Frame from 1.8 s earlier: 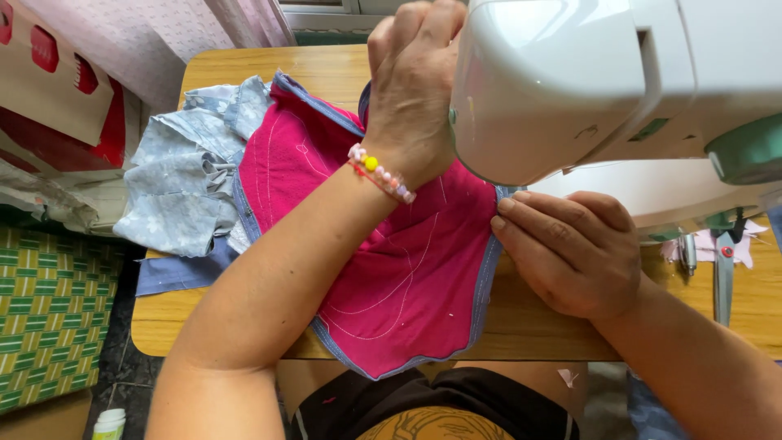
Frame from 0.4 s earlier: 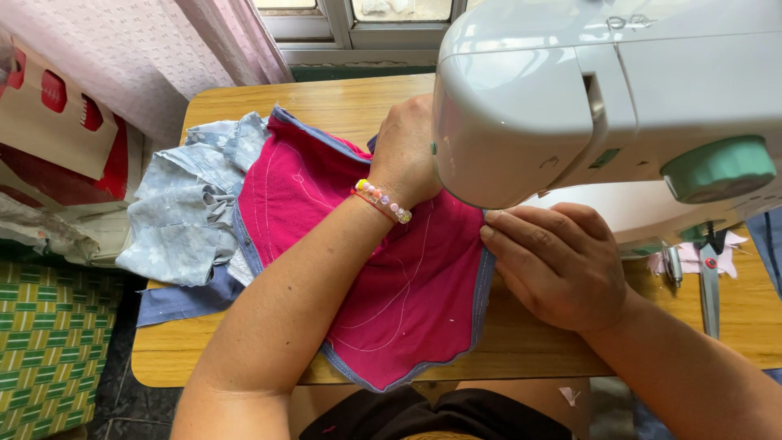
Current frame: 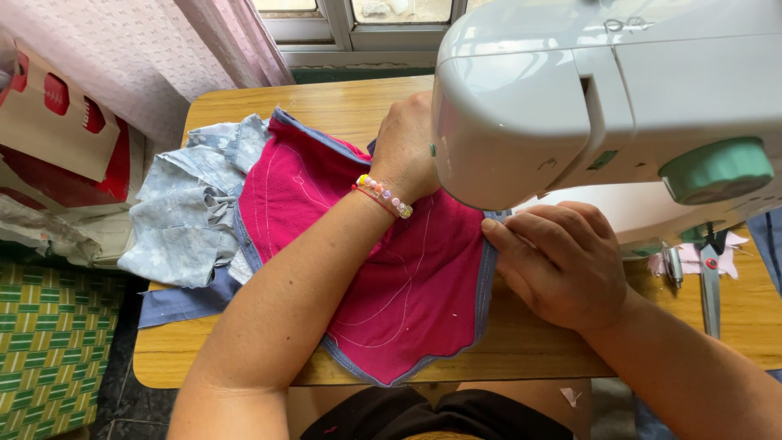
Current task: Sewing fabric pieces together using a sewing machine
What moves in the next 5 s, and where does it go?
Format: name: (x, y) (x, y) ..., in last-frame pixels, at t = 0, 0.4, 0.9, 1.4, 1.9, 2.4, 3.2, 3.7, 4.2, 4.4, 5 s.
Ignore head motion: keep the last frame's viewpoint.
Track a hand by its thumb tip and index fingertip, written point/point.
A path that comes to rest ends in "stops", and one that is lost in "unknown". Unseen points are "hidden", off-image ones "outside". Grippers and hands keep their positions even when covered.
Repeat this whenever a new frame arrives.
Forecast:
pink fabric piece with blue trim: (373, 248) (373, 247) (376, 248) (379, 246) (381, 243) (382, 241) (380, 237) (387, 240) (386, 234) stops
left hand: (460, 135)/(436, 139) (461, 133)/(437, 135) (451, 143)/(430, 149) (458, 140)/(430, 145) (460, 137)/(430, 136) (457, 133)/(427, 133) (448, 145)/(432, 149) (455, 139)/(429, 146) (457, 137)/(426, 139) (455, 137)/(425, 138) (459, 131)/(434, 132)

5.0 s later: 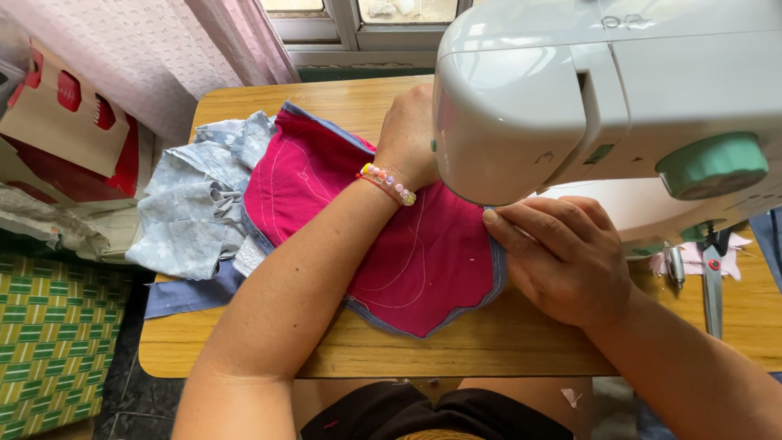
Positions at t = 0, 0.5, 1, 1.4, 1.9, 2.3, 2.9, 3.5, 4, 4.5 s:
pink fabric piece with blue trim: (389, 225) (387, 219) (385, 221) (382, 217) (383, 216) (382, 212) (380, 212) (380, 206) stops
left hand: (462, 129)/(438, 130) (467, 125)/(439, 126) (460, 145)/(445, 157) (463, 143)/(445, 151) (467, 138)/(442, 144) (465, 134)/(442, 139) (454, 138)/(439, 88) (457, 140)/(440, 150) (462, 134)/(444, 142) (465, 131)/(447, 136)
right hand: (510, 234)/(488, 217) (502, 240)/(486, 229) (504, 233)/(483, 219) (504, 237)/(484, 225) (508, 236)/(487, 216) (501, 247)/(487, 230) (498, 238)/(484, 218) (498, 251)/(478, 236) (497, 245)/(478, 228) (500, 257)/(476, 241)

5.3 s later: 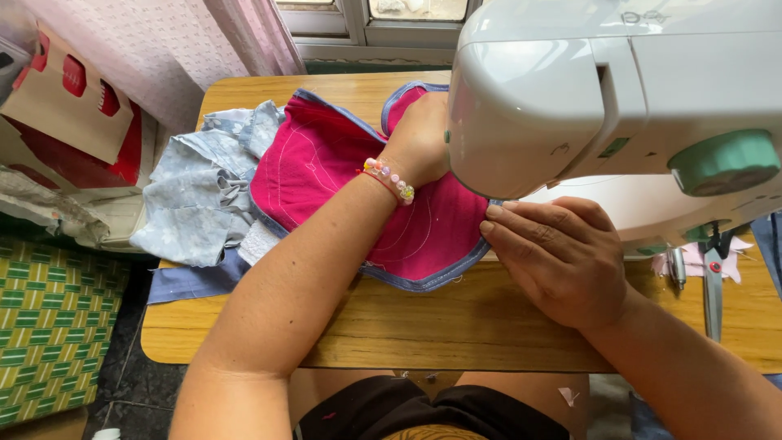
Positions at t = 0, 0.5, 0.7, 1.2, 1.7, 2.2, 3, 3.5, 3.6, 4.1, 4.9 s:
left hand: (476, 134)/(458, 142) (468, 129)/(450, 136) (469, 129)/(450, 135) (470, 127)/(449, 134) (472, 124)/(447, 130) (469, 121)/(445, 123) (469, 292)/(423, 264) (481, 294)/(465, 294) (464, 266)/(452, 264) (463, 142)/(462, 148) (464, 134)/(461, 139)
right hand: (496, 236)/(483, 224) (501, 240)/(482, 231) (495, 236)/(484, 229) (484, 237)/(483, 222) (501, 246)/(482, 234) (509, 230)/(491, 230) (493, 238)/(488, 231) (513, 242)/(489, 236) (512, 252)/(488, 237) (510, 256)/(485, 238) (504, 243)/(484, 228)

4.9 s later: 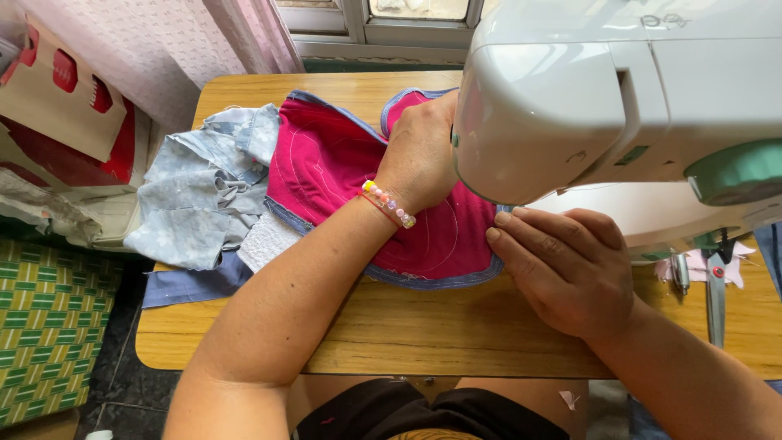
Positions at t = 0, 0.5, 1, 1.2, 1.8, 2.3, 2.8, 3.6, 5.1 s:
right hand: (511, 248)/(490, 232) (506, 246)/(485, 232) (505, 244)/(483, 230) (501, 243)/(483, 231) (509, 250)/(484, 237) (515, 232)/(488, 226) (497, 230)/(486, 227) (509, 236)/(487, 229) (489, 244)/(494, 212)

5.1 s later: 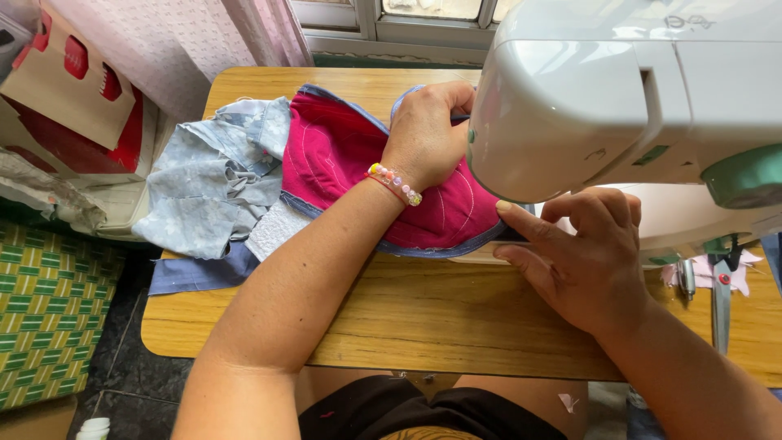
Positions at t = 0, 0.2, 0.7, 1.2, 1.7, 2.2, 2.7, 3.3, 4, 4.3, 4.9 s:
pink fabric piece with blue trim: (401, 176) (400, 175) (409, 198) (408, 210) (409, 206) (408, 206) (407, 204) (407, 203) (405, 201) (405, 199) (407, 195)
left hand: (473, 124)/(473, 130) (466, 136)/(462, 114) (452, 291)/(446, 287) (457, 124)/(466, 130) (493, 131)/(478, 136) (491, 129)/(482, 132) (495, 126)/(488, 130) (497, 126)/(494, 125) (496, 125)/(501, 119) (488, 122)/(484, 120) (462, 147)/(447, 125)
right hand: (498, 242)/(505, 209) (501, 240)/(508, 210) (495, 245)/(510, 218) (495, 254)/(477, 245) (514, 255)/(490, 246) (520, 252)/(493, 243) (520, 248)/(494, 240) (516, 241)/(494, 235) (512, 237)/(495, 230) (513, 231)/(499, 221) (501, 231)/(502, 215)

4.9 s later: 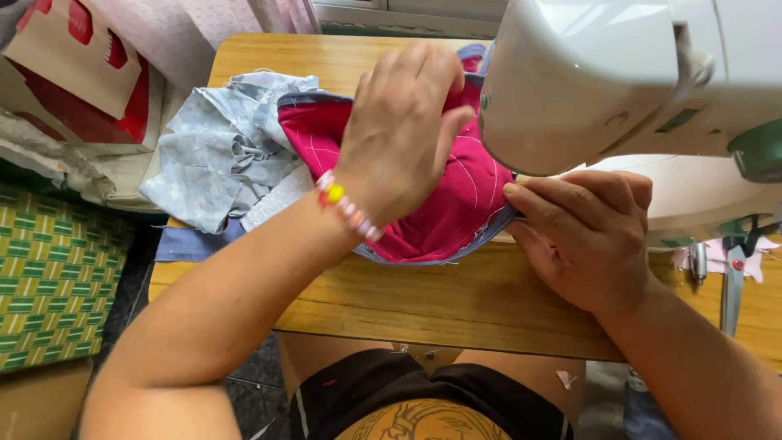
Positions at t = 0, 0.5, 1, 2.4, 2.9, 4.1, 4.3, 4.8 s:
pink fabric piece with blue trim: (413, 169) (414, 204) (426, 212) (424, 200) stops
left hand: (471, 120)/(457, 96) (486, 359)/(467, 343) (483, 121)/(483, 128) (493, 108)/(489, 112) (497, 97)/(497, 106) (491, 103)/(503, 92) (485, 93)/(490, 92) (474, 122)/(475, 128)
right hand: (508, 208)/(510, 192) (518, 234)/(500, 224) (532, 239)/(505, 224) (532, 224)/(507, 210) (527, 235)/(504, 219) (516, 233)/(507, 221) (519, 242)/(505, 235) (531, 235)/(515, 228)

